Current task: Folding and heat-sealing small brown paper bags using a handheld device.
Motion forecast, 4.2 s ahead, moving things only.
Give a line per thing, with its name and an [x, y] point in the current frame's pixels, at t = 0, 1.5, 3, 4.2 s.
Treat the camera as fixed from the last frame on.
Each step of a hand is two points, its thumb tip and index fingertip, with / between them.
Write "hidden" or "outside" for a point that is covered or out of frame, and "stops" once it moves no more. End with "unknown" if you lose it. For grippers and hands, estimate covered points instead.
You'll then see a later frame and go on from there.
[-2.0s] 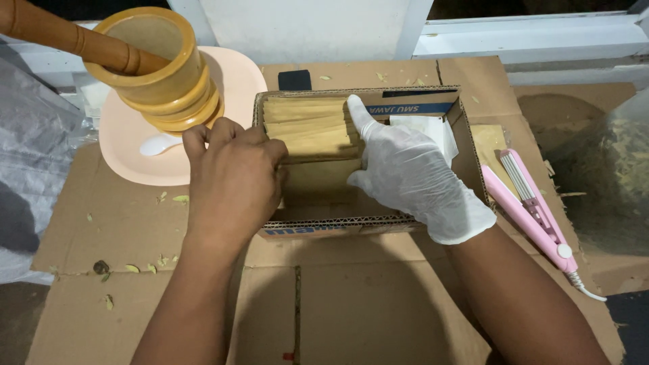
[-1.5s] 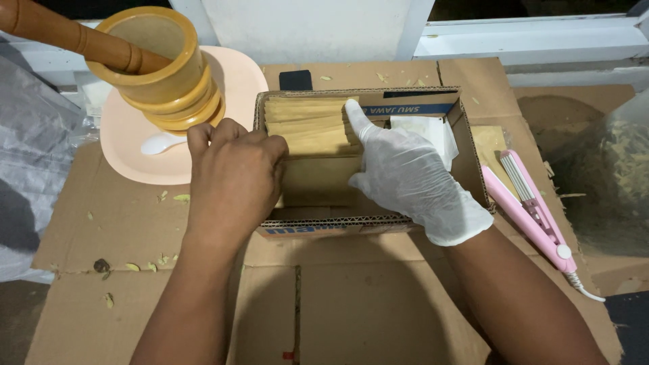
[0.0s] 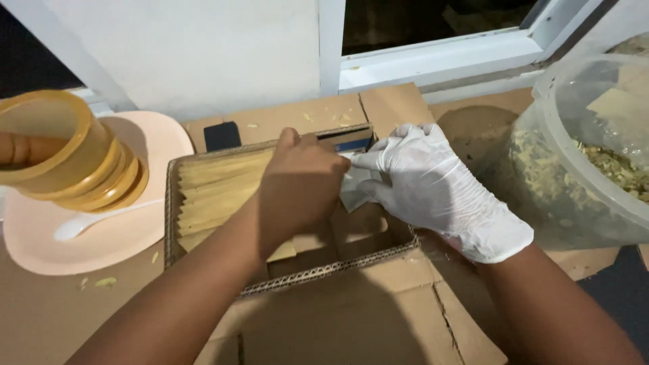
pink handheld heat sealer: [399, 273] [399, 273] [399, 273] [497, 204]
white tea bag with string: [355, 174] [321, 174] [266, 251] [272, 245]
left hand: [332, 187]/[335, 181] [282, 199]/[291, 196] [258, 241]/[257, 221] [435, 244]/[454, 232]
right hand: [365, 189]/[351, 160] [334, 181]/[323, 129] [291, 231]/[277, 190] [475, 237]/[473, 197]

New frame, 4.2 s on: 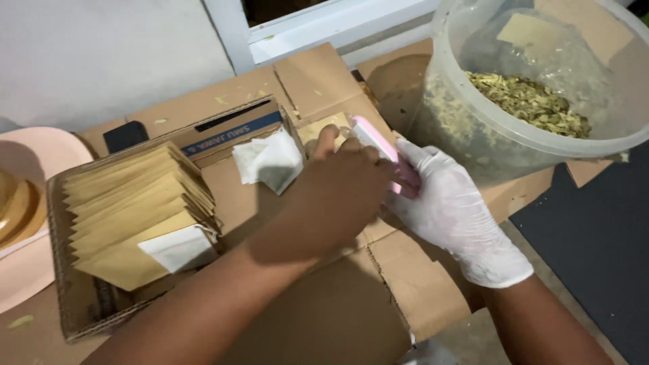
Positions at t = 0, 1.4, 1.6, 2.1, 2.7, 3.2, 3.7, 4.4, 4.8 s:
pink handheld heat sealer: [387, 157] [133, 238] [138, 241] [154, 231] [140, 236] [118, 251] [109, 254] [107, 254] [121, 243]
white tea bag with string: [178, 249] [170, 262] [165, 262] [157, 255] [157, 247] [166, 253] [161, 256] [141, 264] [150, 259]
left hand: [355, 209]/[371, 192] [133, 265]/[133, 256] [124, 259]/[127, 256] [112, 252]/[113, 252] [125, 259]/[115, 254] [130, 260]/[122, 254] [125, 265]/[119, 256] [123, 270]/[105, 241] [126, 253]/[113, 239]
right hand: [388, 193]/[380, 153] [176, 235]/[147, 201] [177, 238]/[152, 205] [184, 232]/[171, 196] [175, 232]/[154, 194] [154, 249]/[141, 218] [146, 250]/[135, 218] [140, 251]/[130, 221] [152, 244]/[135, 207]

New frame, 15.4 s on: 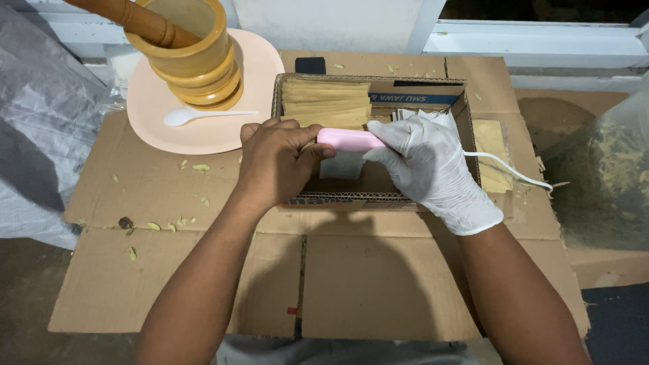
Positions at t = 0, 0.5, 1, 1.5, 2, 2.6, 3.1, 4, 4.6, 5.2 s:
pink handheld heat sealer: [367, 141] [367, 141] [369, 139] [379, 133] [430, 128] [557, 150] [545, 168] [565, 161] [554, 171] [554, 171]
small brown paper bag: [493, 155] [493, 155] [493, 155] [493, 155] [493, 155] [493, 155] [493, 155] [493, 155] [493, 133] [549, 117]
left hand: [329, 151]/[324, 148] [330, 153]/[324, 142] [337, 156]/[327, 133] [336, 155]/[325, 110] [396, 154]/[417, 95] [527, 140]/[537, 128] [510, 179]/[504, 175] [515, 181]/[512, 163] [525, 185]/[519, 179] [551, 152]/[542, 154]
right hand: [366, 149]/[365, 124] [366, 150]/[365, 123] [369, 152]/[369, 121] [383, 152]/[388, 112] [421, 156]/[441, 101] [530, 155]/[587, 180] [526, 168]/[561, 196] [547, 184]/[537, 164] [538, 196]/[528, 174] [576, 182]/[557, 150]

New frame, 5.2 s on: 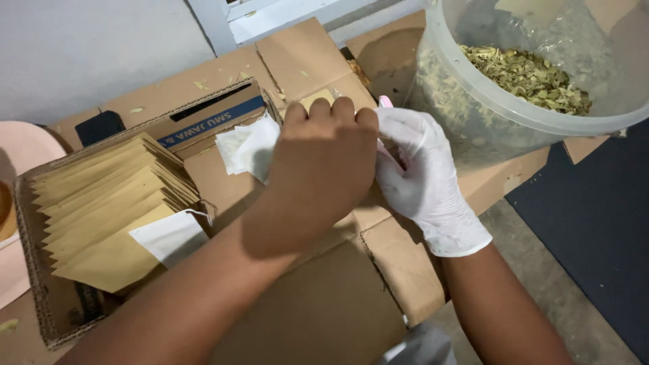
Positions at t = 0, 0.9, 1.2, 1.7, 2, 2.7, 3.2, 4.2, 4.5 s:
small brown paper bag: [316, 101] [34, 170] [18, 213] outside outside [57, 259] [85, 218] [91, 215] [91, 222]
left hand: [356, 129]/[352, 131] outside outside outside outside [80, 238]/[54, 201] [124, 265]/[16, 156] [143, 266]/[91, 188] [148, 262]/[101, 196]
right hand: [387, 155]/[350, 130] [134, 177]/[133, 153] [94, 176]/[89, 165] [84, 258]/[21, 224] [101, 215]/[120, 217] [102, 233]/[61, 190] [128, 199]/[126, 160] [108, 209]/[110, 169] [90, 221]/[84, 193]

